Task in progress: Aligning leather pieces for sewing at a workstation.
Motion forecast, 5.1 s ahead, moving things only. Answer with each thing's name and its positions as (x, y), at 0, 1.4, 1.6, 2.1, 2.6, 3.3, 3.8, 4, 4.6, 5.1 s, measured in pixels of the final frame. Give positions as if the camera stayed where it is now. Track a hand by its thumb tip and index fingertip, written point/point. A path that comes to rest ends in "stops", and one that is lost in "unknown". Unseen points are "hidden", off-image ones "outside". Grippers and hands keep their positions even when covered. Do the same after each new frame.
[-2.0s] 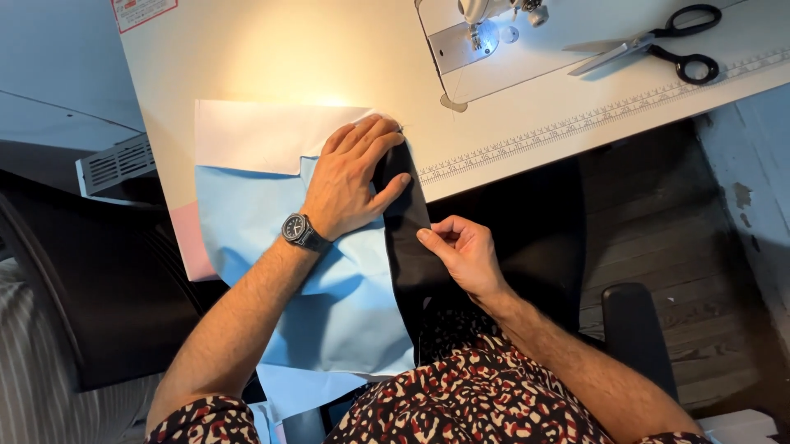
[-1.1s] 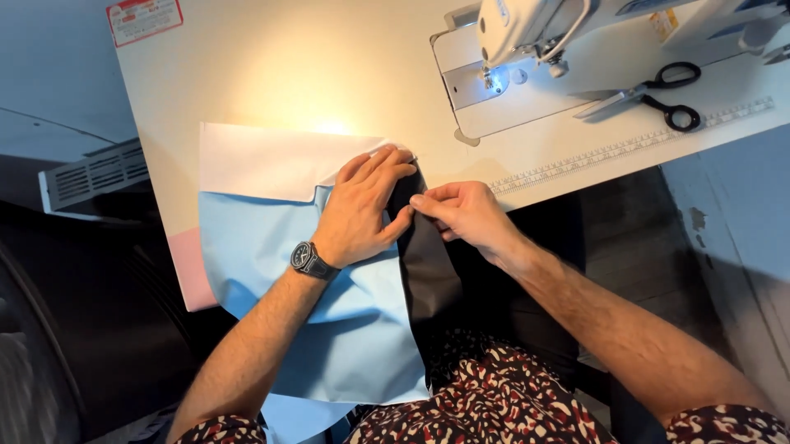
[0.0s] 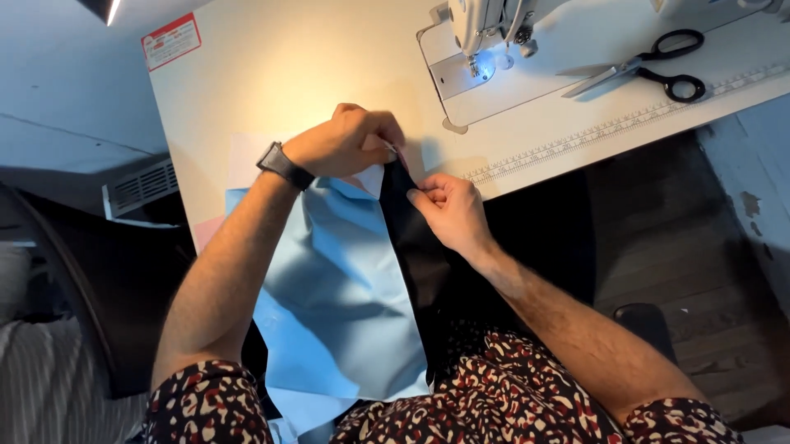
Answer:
layered blue, white, black and pink leather panels: (339, 271) (355, 299) (357, 306) (360, 281) (365, 221) (392, 197) (399, 204) (402, 195) (409, 207) (414, 190)
left hand: (386, 154)/(397, 148) (357, 195)/(363, 181) (360, 185)/(364, 178) (375, 131)/(378, 117) (421, 96)/(423, 89) (436, 76)/(439, 45) (452, 84)/(453, 65) (452, 76)/(448, 64) (462, 85)/(439, 54) (472, 77)/(462, 38)
right hand: (411, 193)/(416, 193) (422, 240)/(422, 233) (424, 244)/(425, 239) (421, 218)/(422, 217) (447, 202)/(458, 214) (475, 170)/(481, 179) (483, 176)/(487, 189) (486, 165)/(485, 176) (503, 179)/(508, 157) (506, 170)/(502, 151)

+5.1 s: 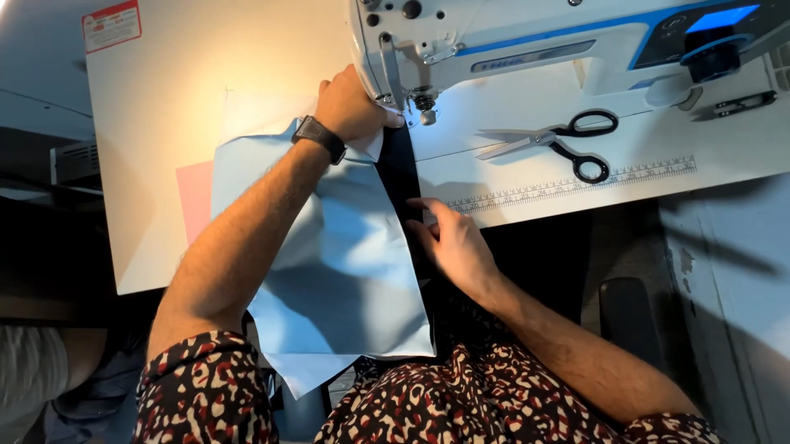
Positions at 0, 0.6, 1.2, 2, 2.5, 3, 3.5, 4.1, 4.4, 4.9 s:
layered blue, white, black and pink leather panels: (321, 231) (319, 219) (318, 219) (321, 216) (314, 220) (313, 218) (313, 221) (312, 212) (316, 217) (313, 219)
left hand: (397, 125)/(393, 85) (394, 121)/(390, 89) (400, 119)/(388, 116) (391, 145)/(406, 114) (403, 165)/(404, 112) (418, 177)/(403, 109) (403, 169)/(392, 122) (401, 171)/(392, 128) (404, 171)/(384, 112) (402, 172)/(383, 111)
right hand: (410, 226)/(413, 204) (408, 221)/(410, 199) (410, 221)/(412, 199) (410, 223)/(410, 199) (410, 225)/(413, 204) (415, 224)/(422, 204) (416, 228)/(431, 228) (421, 234)/(422, 212) (434, 239)/(421, 207) (435, 244)/(423, 216)

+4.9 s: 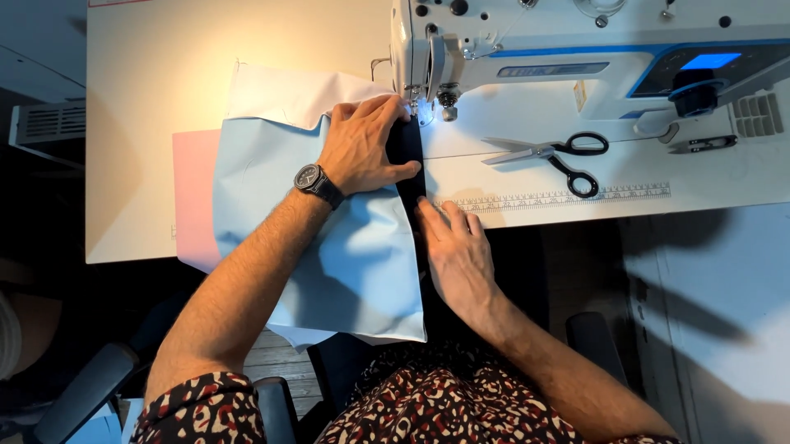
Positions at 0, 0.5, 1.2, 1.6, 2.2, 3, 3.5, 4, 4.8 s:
right hand: (436, 242)/(427, 214) (440, 247)/(427, 213) (446, 229)/(438, 198) (602, 158)/(614, 145) (598, 163)/(606, 146) (588, 169)/(638, 133) (602, 166)/(625, 146) (617, 163)/(615, 153) (424, 247)/(423, 253)

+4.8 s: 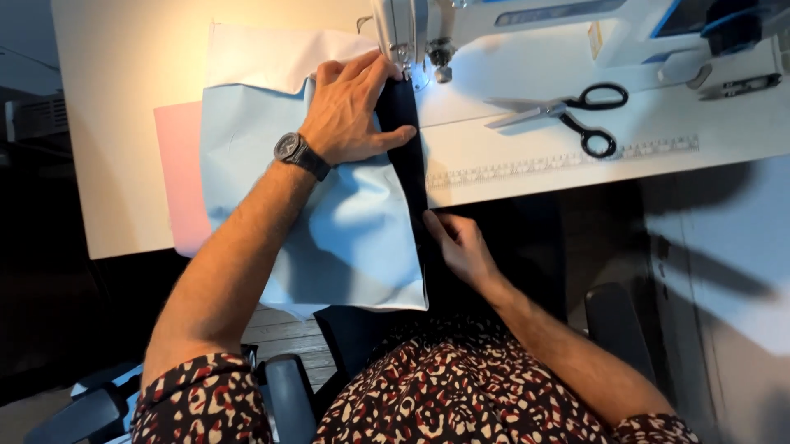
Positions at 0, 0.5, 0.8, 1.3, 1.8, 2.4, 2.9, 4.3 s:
layered blue, white, black and pink leather panels: (311, 170) (314, 171) (311, 169) (316, 174) (310, 191) (305, 176) (304, 160) (296, 95)
left hand: (407, 134)/(394, 72) (411, 142)/(395, 72) (413, 153)/(396, 68) (414, 159)/(399, 68) (412, 164)/(388, 69) (411, 156)/(382, 58) (411, 140)/(390, 30) (385, 28)/outside
right hand: (427, 219)/(427, 225) (426, 223)/(421, 235) (426, 223)/(422, 233) (426, 225)/(422, 239) (424, 228)/(428, 210) (436, 227)/(425, 200) (419, 230)/(417, 184) (412, 173)/(404, 120)

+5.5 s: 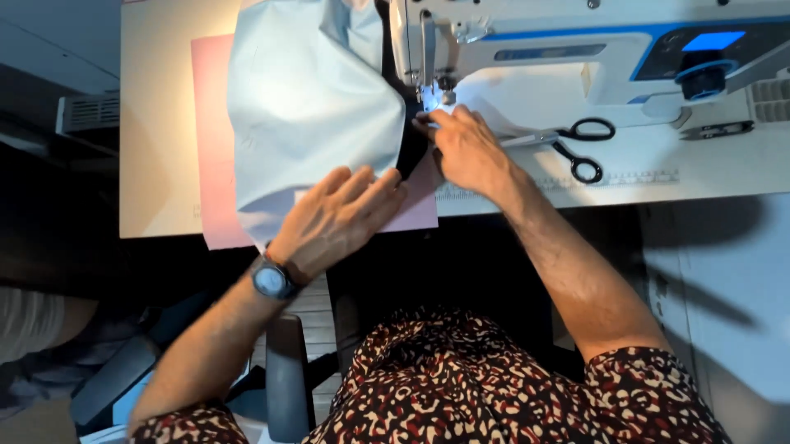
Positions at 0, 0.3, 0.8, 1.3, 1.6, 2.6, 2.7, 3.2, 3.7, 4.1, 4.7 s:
layered blue, white, black and pink leather panels: (315, 99) (316, 96) (319, 101) (322, 104) (317, 108) (314, 107) (311, 104) (317, 111) (318, 117) (315, 122) (313, 116)
left hand: (373, 213)/(397, 186) (375, 198)/(387, 189) (396, 225)/(386, 216) (415, 245)/(426, 204) (359, 267)/(328, 244) (370, 253)/(386, 214) (359, 216)/(400, 173) (361, 227)/(381, 205) (404, 233)/(414, 212) stops
right hand: (451, 152)/(436, 141) (451, 146)/(429, 134) (447, 142)/(428, 133) (444, 144)/(420, 128) (440, 149)/(422, 133) (433, 155)/(420, 131) (433, 158)/(425, 137) (436, 155)/(420, 129) (459, 231)/(455, 226) (442, 220)/(430, 225) (433, 209)/(424, 217)

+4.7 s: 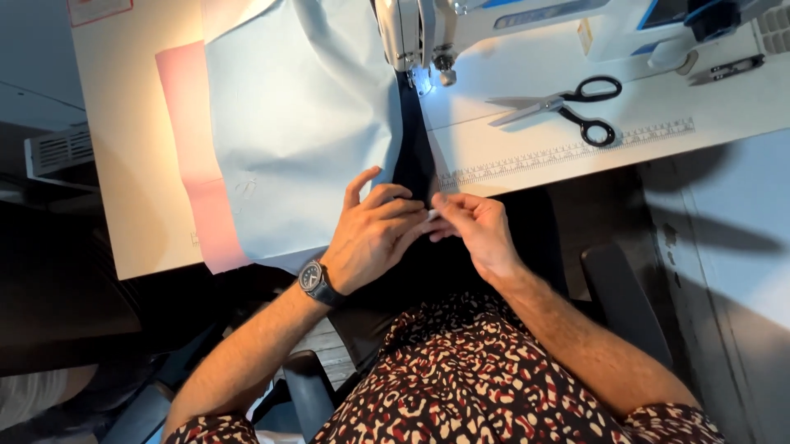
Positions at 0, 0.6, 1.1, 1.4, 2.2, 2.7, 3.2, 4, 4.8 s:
layered blue, white, black and pink leather panels: (302, 123) (304, 119) (308, 112) (302, 113) (297, 114) (303, 118) (302, 112) (301, 95) (309, 103)
left hand: (421, 228)/(424, 214) (405, 186)/(401, 160) (410, 140)/(405, 134) (411, 147)/(400, 80) (405, 161)/(387, 67) (403, 164)/(388, 49) (405, 157)/(389, 47) (394, 119)/(390, 12) outside
right hand: (443, 200)/(434, 210) (446, 206)/(440, 216) (448, 210)/(442, 222) (442, 211)/(437, 223) (438, 244)/(427, 197) (439, 250)/(431, 196) (434, 241)/(434, 188) (429, 218)/(427, 160) (421, 226)/(428, 163)

